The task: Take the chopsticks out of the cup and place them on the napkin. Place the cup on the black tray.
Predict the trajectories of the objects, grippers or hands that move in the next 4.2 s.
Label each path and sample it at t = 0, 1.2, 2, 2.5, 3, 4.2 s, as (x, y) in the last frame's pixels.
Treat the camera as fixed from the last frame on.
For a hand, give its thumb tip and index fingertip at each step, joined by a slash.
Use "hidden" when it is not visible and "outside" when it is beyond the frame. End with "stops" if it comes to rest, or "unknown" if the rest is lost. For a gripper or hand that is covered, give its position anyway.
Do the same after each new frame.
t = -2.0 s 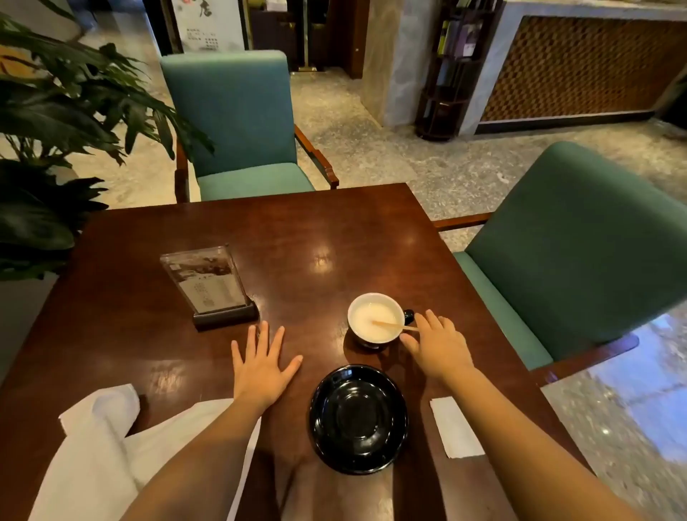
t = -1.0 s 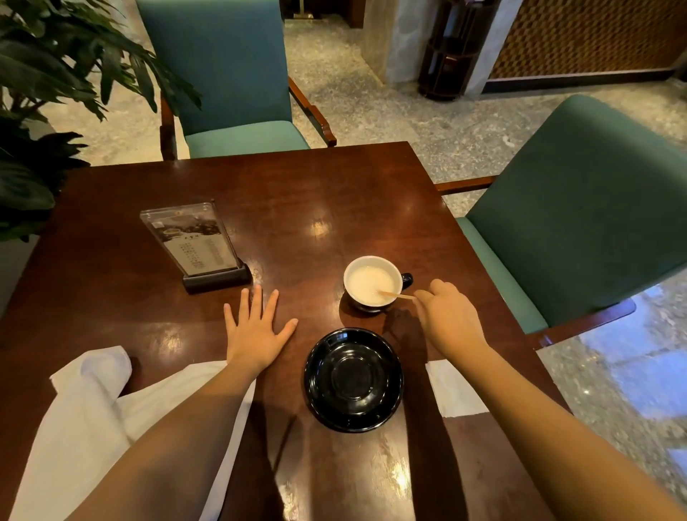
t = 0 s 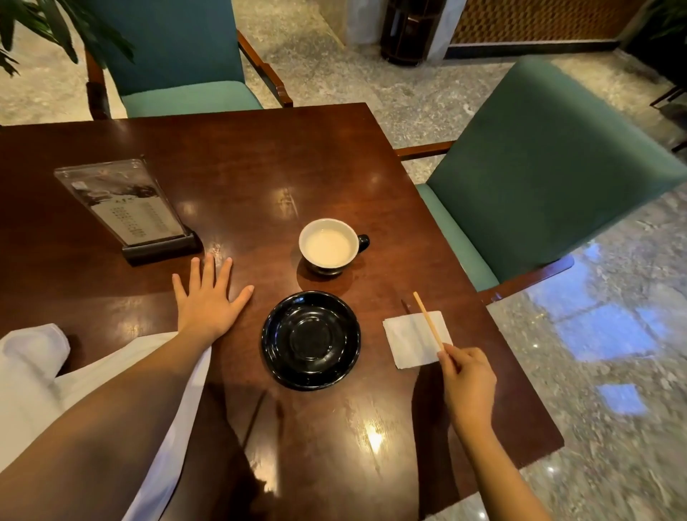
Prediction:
wooden chopstick: (430, 323) (420, 363) stops
black and white cup: (328, 246) (328, 246) (328, 245) (328, 242) (328, 255) (308, 330)
right hand: (444, 352)/(448, 343) (397, 296)/(406, 268) (359, 244)/(353, 236) (362, 255)/(358, 254) (364, 272)/(358, 268) (350, 331)/(340, 324)

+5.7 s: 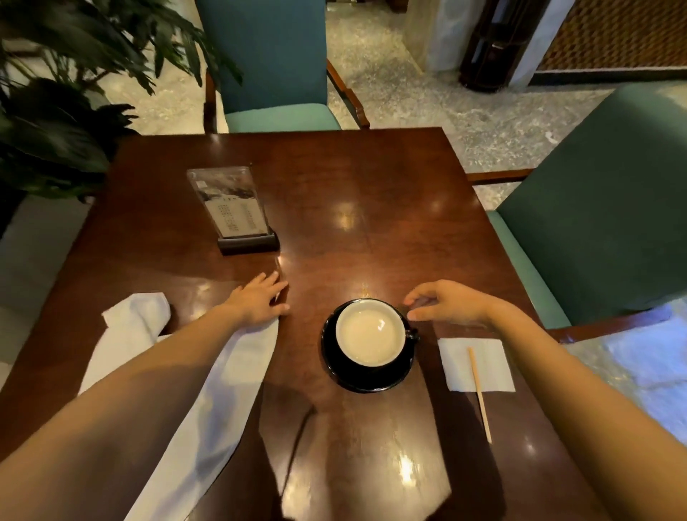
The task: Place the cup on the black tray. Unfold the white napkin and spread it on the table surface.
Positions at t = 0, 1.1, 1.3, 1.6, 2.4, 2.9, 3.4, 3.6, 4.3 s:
large white cloth napkin: (199, 403) (116, 401) (114, 379) (82, 359) (50, 302) (50, 288) outside outside (132, 379)
left hand: (290, 305)/(286, 279) (152, 300)/(172, 316) (126, 294)/(134, 306) (80, 251)/(77, 246) (22, 285)/(12, 284) outside outside outside (64, 503)/(57, 506)
right hand: (407, 315)/(402, 306) (184, 284)/(168, 280) (129, 256)/(140, 237) (90, 234)/(101, 230) (45, 130)/(48, 139) (119, 79)/(132, 98) outside/(49, 2) (79, 34)/(79, 35) (279, 366)/(297, 366)

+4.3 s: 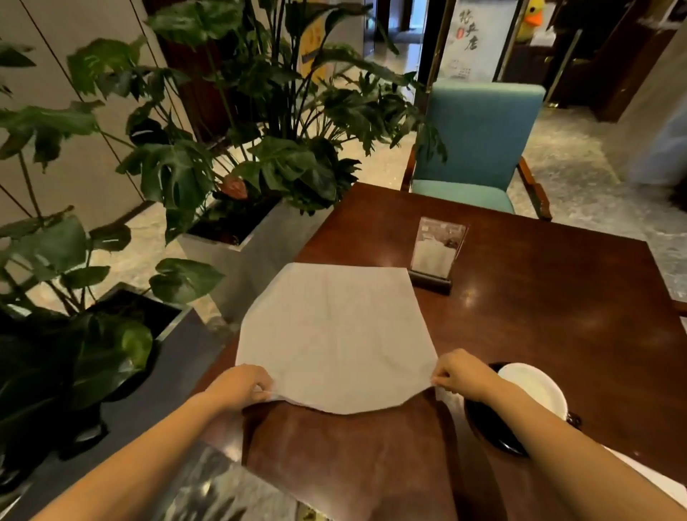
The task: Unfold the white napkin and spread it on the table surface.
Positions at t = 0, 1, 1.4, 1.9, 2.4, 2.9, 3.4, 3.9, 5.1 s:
large white cloth napkin: (338, 336) (341, 362) (332, 361) (340, 359) (346, 362) (344, 364) (348, 358) (356, 353) (351, 370)
left hand: (274, 394)/(264, 395) (313, 344)/(308, 329) (315, 351)/(308, 328) (292, 323)/(282, 306) (386, 285)/(387, 279) (376, 307)/(381, 305) (392, 307)/(404, 291) (370, 289)/(372, 275) (321, 339)/(320, 318)
right hand: (437, 380)/(451, 388) (380, 349)/(387, 352) (340, 357)/(347, 339) (399, 348)/(416, 329) (401, 348)/(417, 332) (432, 294)/(422, 305) (432, 296)/(430, 294) (396, 294)/(401, 291) (377, 356)/(386, 336)

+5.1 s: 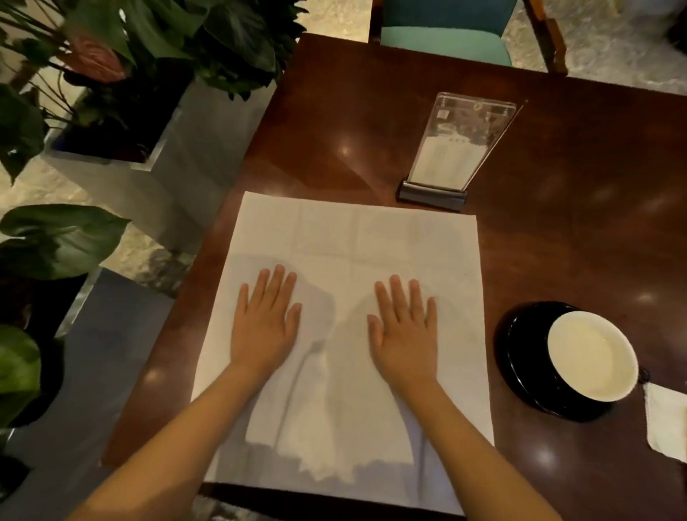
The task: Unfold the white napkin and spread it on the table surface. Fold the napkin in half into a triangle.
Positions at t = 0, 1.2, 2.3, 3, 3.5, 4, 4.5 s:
large white cloth napkin: (343, 338) (344, 344) (308, 318) (285, 283) (290, 284) (308, 291) (311, 288)
left hand: (296, 304)/(289, 272) (280, 413)/(253, 373) (276, 254)/(272, 258) (238, 211)/(242, 216) (257, 194)/(256, 188) (272, 196)/(267, 195) (269, 198)/(265, 200)
right hand: (375, 316)/(383, 285) (452, 506)/(426, 464) (301, 226)/(304, 230) (264, 192)/(266, 200) (262, 188)/(263, 192) (368, 234)/(377, 227) (474, 253)/(482, 253)

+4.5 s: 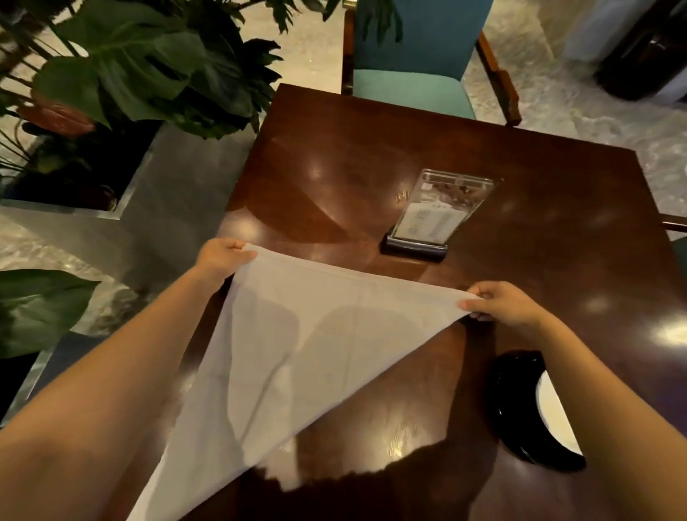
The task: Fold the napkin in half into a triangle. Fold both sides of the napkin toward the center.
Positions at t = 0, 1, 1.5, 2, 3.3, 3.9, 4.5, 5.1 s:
large white cloth napkin: (301, 349) (303, 344) (306, 334) (332, 340) (330, 349) (359, 341) (373, 334) (376, 335)
left hand: (253, 255)/(248, 258) (255, 243)/(251, 260) (252, 237)/(240, 252) (328, 321)/(324, 297) (219, 491)/(241, 448) (188, 379)/(194, 377) (294, 273)/(295, 263) (330, 335)/(329, 305)
right hand: (458, 306)/(466, 307) (460, 287)/(458, 283) (469, 281)/(468, 289) (390, 306)/(389, 296) (309, 441)/(295, 400) (358, 409)/(350, 396) (378, 395)/(392, 415) (329, 384)/(335, 346)

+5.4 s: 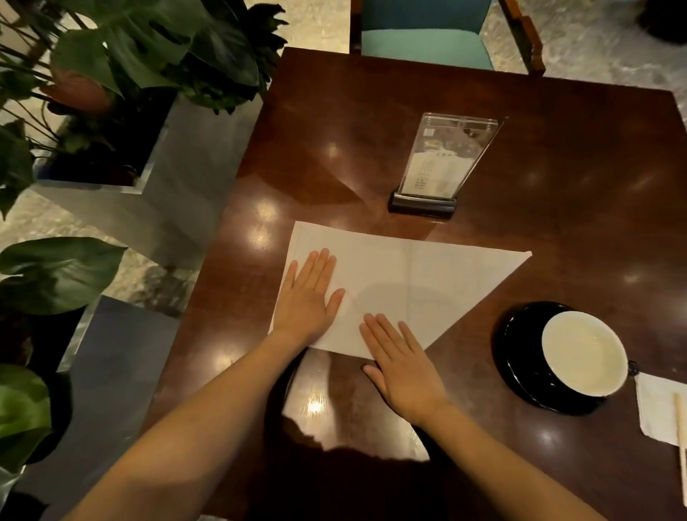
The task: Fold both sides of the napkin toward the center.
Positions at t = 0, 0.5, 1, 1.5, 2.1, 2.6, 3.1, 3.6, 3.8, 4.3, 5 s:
large white cloth napkin: (381, 288) (375, 280) (369, 286) (346, 295) (334, 304) (337, 308) (329, 306) (325, 314) (313, 319) (303, 304) (291, 302)
left hand: (339, 290)/(329, 257) (344, 284)/(335, 260) (332, 276)/(321, 243) (313, 261)/(306, 229) (327, 373)/(324, 358) (324, 391)/(324, 362) (310, 384)/(307, 383) (295, 390)/(295, 399) (269, 390)/(269, 393) (261, 380)/(263, 380) (264, 384)/(265, 396)
right hand: (366, 359)/(368, 324) (358, 359)/(361, 333) (337, 371)/(348, 338) (285, 381)/(305, 345) (346, 388)/(333, 355) (449, 374)/(430, 359) (403, 351)/(404, 350) (434, 359)/(414, 346) (423, 344)/(422, 349) (348, 234)/(353, 238) (314, 231)/(318, 237)

